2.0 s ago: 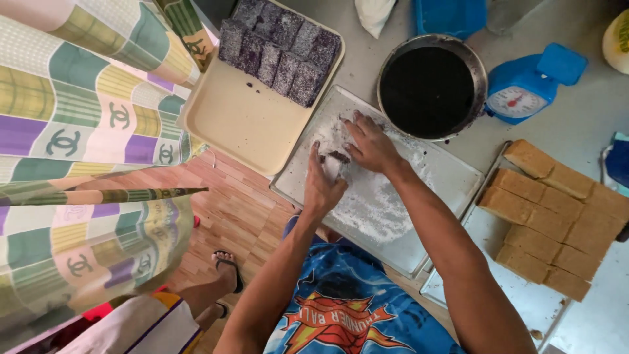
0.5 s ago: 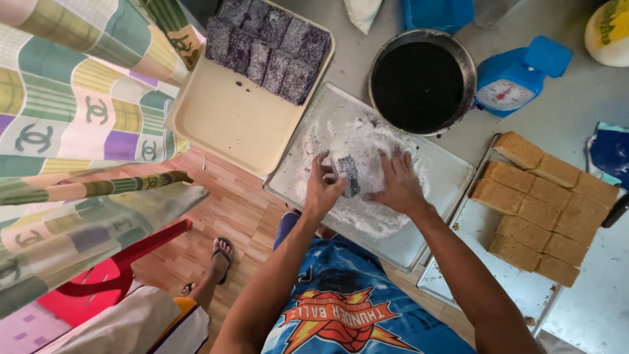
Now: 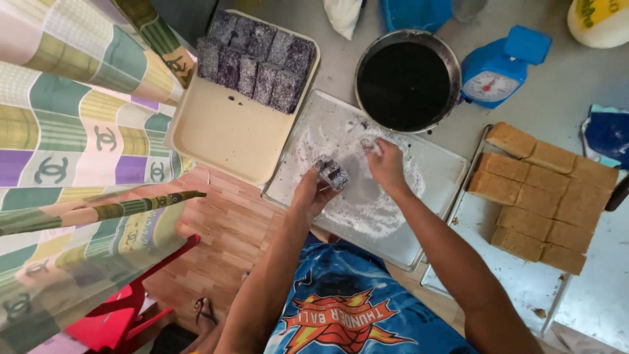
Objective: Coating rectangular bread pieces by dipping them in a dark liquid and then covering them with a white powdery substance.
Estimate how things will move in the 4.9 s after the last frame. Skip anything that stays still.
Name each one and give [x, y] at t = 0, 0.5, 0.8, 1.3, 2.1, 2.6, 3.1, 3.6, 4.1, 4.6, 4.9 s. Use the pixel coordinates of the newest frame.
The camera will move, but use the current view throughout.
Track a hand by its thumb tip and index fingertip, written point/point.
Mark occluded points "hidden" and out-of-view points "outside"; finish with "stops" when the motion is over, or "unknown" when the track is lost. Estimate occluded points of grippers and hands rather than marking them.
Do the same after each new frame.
rectangular bread piece with purple powdered coating: [331, 173] [342, 175] [325, 165] [327, 172] [341, 167] [319, 156] [192, 78] [203, 78] stops
left hand: [315, 167]/[323, 168] [329, 165]/[329, 166] [325, 172]/[314, 146] [320, 179]/[316, 151] [344, 189]/[330, 139] [324, 175]/[307, 150] [199, 93]/[177, 71] [211, 93]/[186, 72] [282, 143]/[295, 138] [345, 162]/[349, 157] [412, 202]/[414, 182]
right hand: [365, 154]/[368, 145] [355, 147]/[349, 156] [361, 174]/[368, 141] [352, 148]/[347, 150] [378, 176]/[380, 176] [378, 189]/[380, 171] [330, 189]/[339, 172] [314, 190]/[327, 175] [337, 164]/[354, 146] [364, 185]/[363, 167] [470, 239]/[494, 226]

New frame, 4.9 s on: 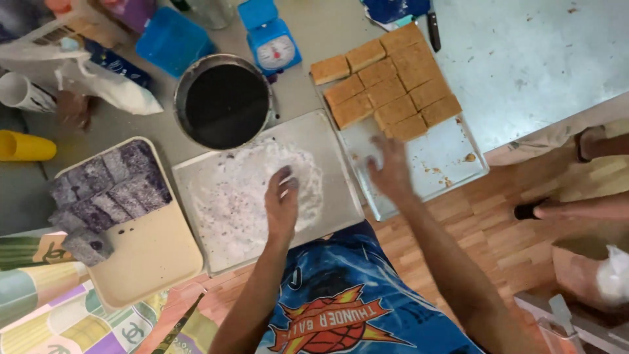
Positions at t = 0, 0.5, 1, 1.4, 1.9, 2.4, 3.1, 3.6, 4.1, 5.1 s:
rectangular bread piece: [395, 111] [395, 111] [390, 129] [345, 126] [216, 98] [219, 97] [220, 94] [225, 95] [216, 94] [197, 92]
rectangular bread piece: [406, 129] [400, 142] [403, 165] [391, 162] [238, 93] [236, 89] [236, 85] [237, 83] [235, 91] [205, 80]
left hand: [295, 183]/[286, 168] [392, 135]/[401, 110] [400, 147]/[393, 134] [351, 136]/[335, 119] [216, 108]/[192, 95] [218, 107]/[205, 102] [212, 103]/[196, 90] [221, 111]/[199, 93] [209, 104]/[202, 93] [185, 105]/[171, 85]
right hand: [371, 162]/[373, 138] [409, 160]/[417, 132] [404, 185]/[419, 163] [392, 177]/[406, 164] [244, 108]/[250, 86] [239, 105]/[241, 88] [235, 99]/[253, 91] [242, 90]/[252, 84] [238, 100]/[256, 100] [224, 90]/[230, 84]

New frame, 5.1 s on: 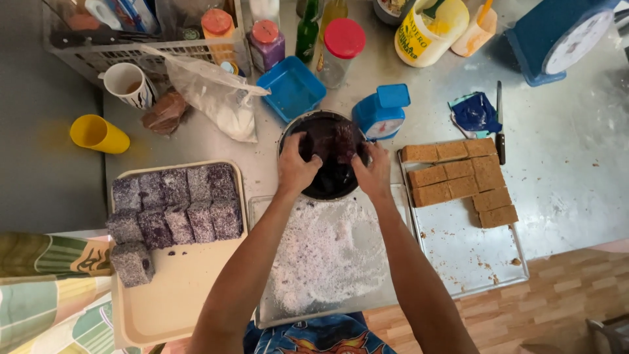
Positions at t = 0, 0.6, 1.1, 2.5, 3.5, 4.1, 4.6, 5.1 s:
rectangular bread piece: [313, 144] [326, 131] [329, 141] [296, 238] [309, 244] [307, 254] [298, 252] [299, 253]
rectangular bread piece: [343, 142] [359, 128] [363, 137] [357, 236] stops
left hand: [315, 157]/[305, 135] [321, 153]/[311, 120] [324, 162]/[313, 136] [295, 246]/[285, 232] [307, 257]/[297, 243] [314, 266]/[290, 231] [287, 269]/[278, 246] [291, 271]/[283, 249]
right hand: [356, 155]/[357, 150] [361, 153]/[368, 132] [360, 156]/[366, 140] [318, 275]/[325, 238] [315, 255]/[312, 244] [308, 302]/[319, 256] [309, 257]/[311, 247] [331, 245]/[327, 230]

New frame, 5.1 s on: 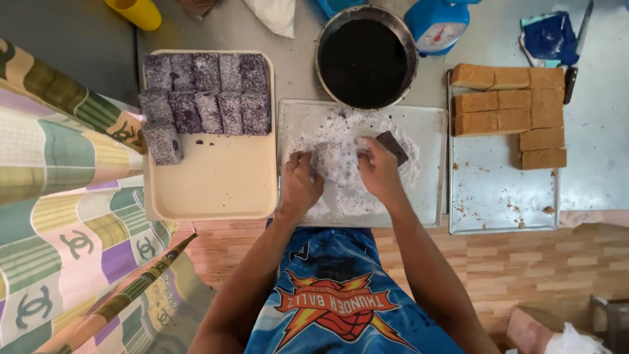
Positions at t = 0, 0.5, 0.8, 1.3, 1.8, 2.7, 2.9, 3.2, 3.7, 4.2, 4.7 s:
rectangular bread piece: [326, 160] [317, 157] [313, 158] [328, 167] [327, 166] [315, 165] [316, 163] [311, 163] [333, 173] [320, 160] [323, 166]
left hand: [315, 176]/[310, 154] [318, 178]/[313, 134] [320, 180]/[303, 139] [328, 170]/[315, 156] [328, 184]/[320, 148] [315, 164]/[303, 162] [316, 158]/[306, 154] [308, 160]/[299, 157] [331, 165]/[326, 169] [324, 176]/[318, 152] [307, 157]/[314, 168]
right hand: [361, 154]/[358, 139] [337, 194]/[349, 157] [316, 179]/[328, 139] [359, 139]/[357, 160] [357, 144]/[346, 136] [306, 155]/[298, 131] [314, 137]/[297, 130] [321, 175]/[322, 166] [350, 165]/[341, 153] [335, 185]/[349, 153] [362, 157]/[360, 158]

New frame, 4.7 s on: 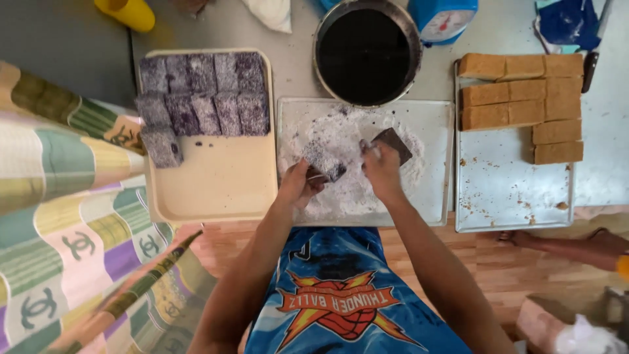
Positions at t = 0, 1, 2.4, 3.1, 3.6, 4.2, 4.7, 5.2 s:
rectangular bread piece: [324, 163] [327, 165] [326, 160] [193, 142] stops
rectangular bread piece: [393, 147] [393, 147] [393, 147] [393, 147] [393, 147] [393, 147] [391, 145] [348, 166]
left hand: [308, 154]/[316, 165] [324, 180]/[317, 152] [334, 179]/[318, 156] [206, 154]/[180, 145] [204, 161]/[169, 142] [228, 155]/[201, 136] [345, 184]/[347, 170] [352, 171]/[341, 167]
right hand: [364, 153]/[363, 154] [336, 187]/[348, 151] [367, 171]/[363, 153] [360, 187]/[358, 169] [357, 192]/[356, 174] [362, 185]/[362, 168] [390, 162]/[412, 128] [358, 181]/[357, 150]

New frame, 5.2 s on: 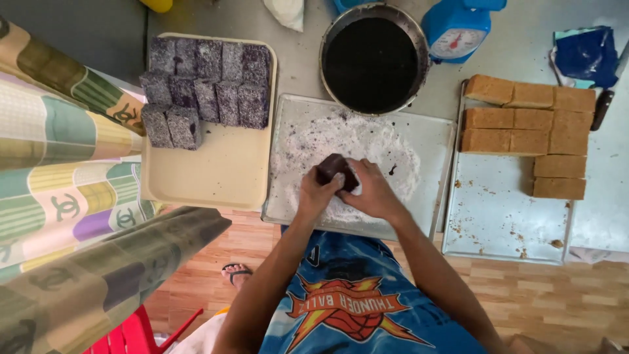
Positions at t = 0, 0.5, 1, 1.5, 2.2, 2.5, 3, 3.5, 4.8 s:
rectangular bread piece: [338, 173] [296, 192] [317, 181] [328, 183] [328, 184] [317, 185] [324, 180] [340, 175] [322, 184]
left hand: [340, 178]/[331, 173] [293, 196]/[287, 193] [317, 178]/[312, 177] [309, 188]/[306, 176] [331, 187]/[303, 159] [306, 188]/[289, 163] [318, 181]/[309, 160] [318, 179]/[311, 171] [326, 200]/[312, 173]
right hand: [344, 189]/[348, 158] [322, 186]/[320, 147] [335, 168]/[332, 166] [360, 184]/[363, 159] [342, 171]/[336, 152] [325, 195]/[323, 153] [340, 157]/[348, 157] [362, 163]/[356, 150] [348, 152]/[350, 161]

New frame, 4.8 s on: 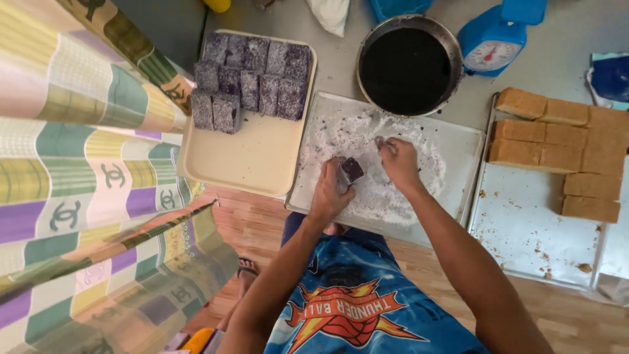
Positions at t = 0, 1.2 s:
rectangular bread piece: [349, 173] [346, 159]
left hand: [352, 189]/[341, 161] [330, 147]/[336, 153]
right hand: [377, 146]/[378, 156] [333, 204]/[335, 162]

